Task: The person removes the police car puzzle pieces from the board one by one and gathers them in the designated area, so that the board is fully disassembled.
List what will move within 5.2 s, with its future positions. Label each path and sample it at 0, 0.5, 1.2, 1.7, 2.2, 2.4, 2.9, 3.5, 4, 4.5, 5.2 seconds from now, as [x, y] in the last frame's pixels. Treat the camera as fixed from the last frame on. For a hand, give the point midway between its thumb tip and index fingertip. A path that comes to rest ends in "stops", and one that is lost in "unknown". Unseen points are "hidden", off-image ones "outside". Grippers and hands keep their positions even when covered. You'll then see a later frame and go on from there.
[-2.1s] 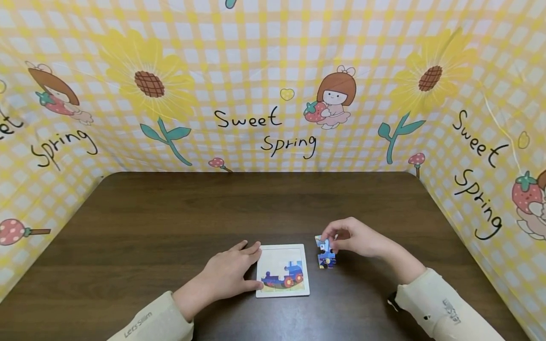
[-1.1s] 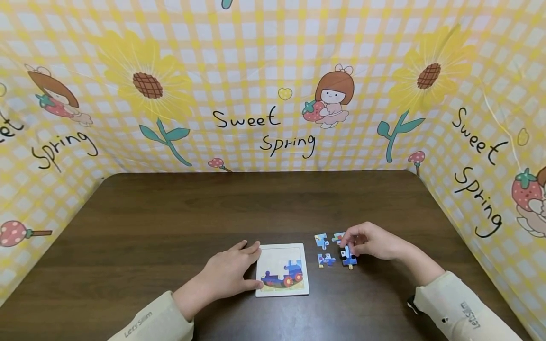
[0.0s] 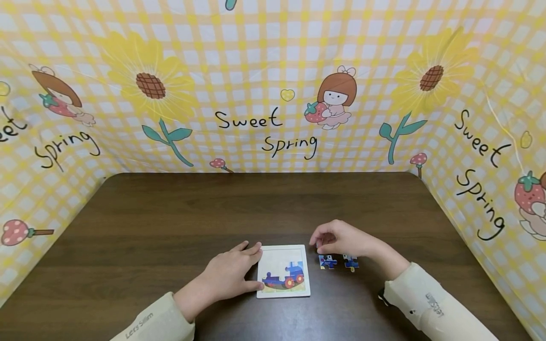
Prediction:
light blue car rear puzzle piece: [294, 269] [294, 269] [294, 269] [294, 270] [294, 269] [293, 269] [292, 268] [307, 258] [332, 250] [358, 248] [371, 256]
right hand: [305, 248] [283, 264] [283, 272] [283, 272] [283, 273] [282, 272] [280, 266] [294, 255] [321, 246] [345, 243] [355, 250]

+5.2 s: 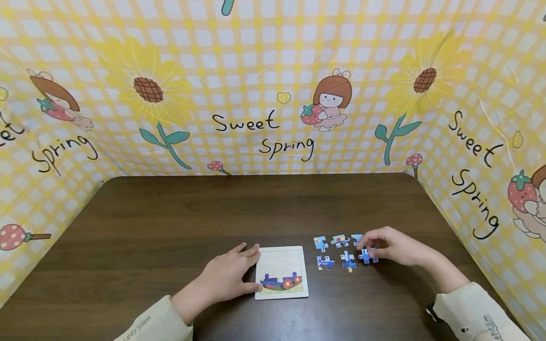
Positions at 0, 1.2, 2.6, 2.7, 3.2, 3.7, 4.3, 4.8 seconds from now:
right hand: [352, 251] [320, 244] [261, 276] [263, 275] [264, 276] [262, 274] stops

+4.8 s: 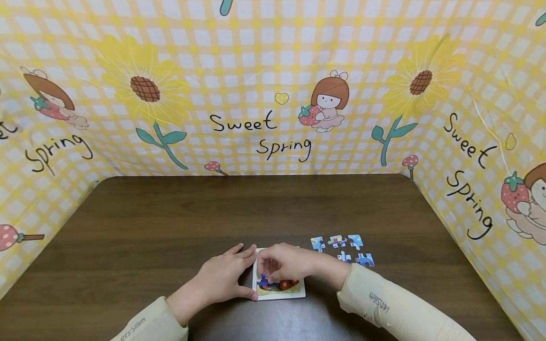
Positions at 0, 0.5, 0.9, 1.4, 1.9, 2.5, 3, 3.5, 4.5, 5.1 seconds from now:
car front corner puzzle piece: [264, 284] [264, 283] [274, 279] [295, 276] [316, 276] [330, 282] stops
right hand: [256, 276] [257, 274] [265, 269] [286, 267] [306, 267] [320, 273] [322, 270] [302, 265] [278, 281] [275, 280]

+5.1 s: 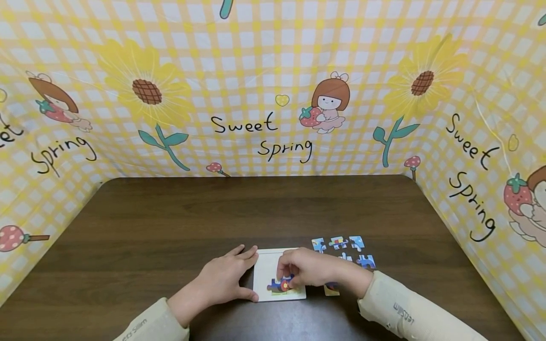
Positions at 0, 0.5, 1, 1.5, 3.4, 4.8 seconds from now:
red wheel edge puzzle piece: [280, 286] [280, 287] [280, 286] [286, 282] [352, 283] [353, 288]
right hand: [276, 282] [273, 283] [273, 280] [279, 274] [345, 275] [321, 265]

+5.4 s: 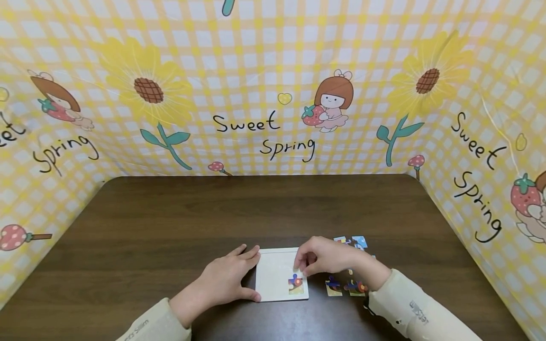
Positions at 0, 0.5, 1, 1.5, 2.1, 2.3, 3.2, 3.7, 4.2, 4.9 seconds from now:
red wheel corner puzzle piece: [296, 284] [296, 285] [295, 284] [296, 284] [296, 284] [296, 282] [317, 274] [342, 271] [366, 274] hidden
right hand: [291, 271] [286, 275] [286, 275] [286, 275] [287, 275] [287, 273] [307, 266] [332, 261] [354, 264] unknown

